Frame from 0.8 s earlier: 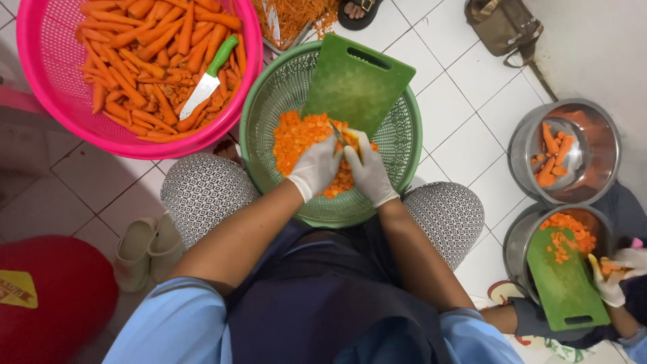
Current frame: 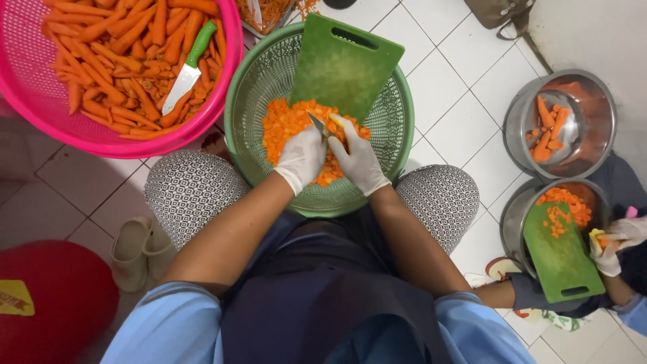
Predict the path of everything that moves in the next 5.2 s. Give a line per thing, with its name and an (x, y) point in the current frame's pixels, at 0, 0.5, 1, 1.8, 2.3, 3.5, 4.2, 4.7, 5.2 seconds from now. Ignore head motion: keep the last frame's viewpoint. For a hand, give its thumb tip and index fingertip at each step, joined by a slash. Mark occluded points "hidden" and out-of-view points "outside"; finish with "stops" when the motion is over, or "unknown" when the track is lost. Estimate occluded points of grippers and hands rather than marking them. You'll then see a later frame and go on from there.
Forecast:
small paring knife: (322, 128) (327, 126) (328, 123) stops
small carrot piece: (323, 138) (327, 135) (329, 131) (331, 132) (330, 131) (338, 132) (334, 130) stops
left hand: (327, 138)/(323, 138) (329, 138)/(327, 136) (330, 136)/(328, 133) (333, 137)/(333, 135) (333, 136)/(334, 135) (339, 141)/(338, 142) (337, 138)/(336, 132) stops
right hand: (330, 140)/(330, 117) (335, 139)/(334, 116) (340, 138)/(336, 116) (340, 137)/(337, 119) (338, 138)/(337, 119) (343, 129)/(342, 129) (339, 132)/(339, 123) stops

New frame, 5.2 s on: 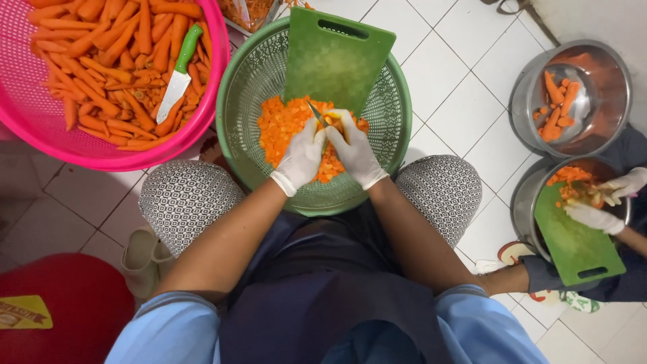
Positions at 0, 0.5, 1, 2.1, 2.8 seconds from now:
left hand: (324, 133)/(326, 128) (321, 127)/(322, 129) (330, 151)/(335, 144) (319, 134)/(321, 131) (319, 137)/(322, 132)

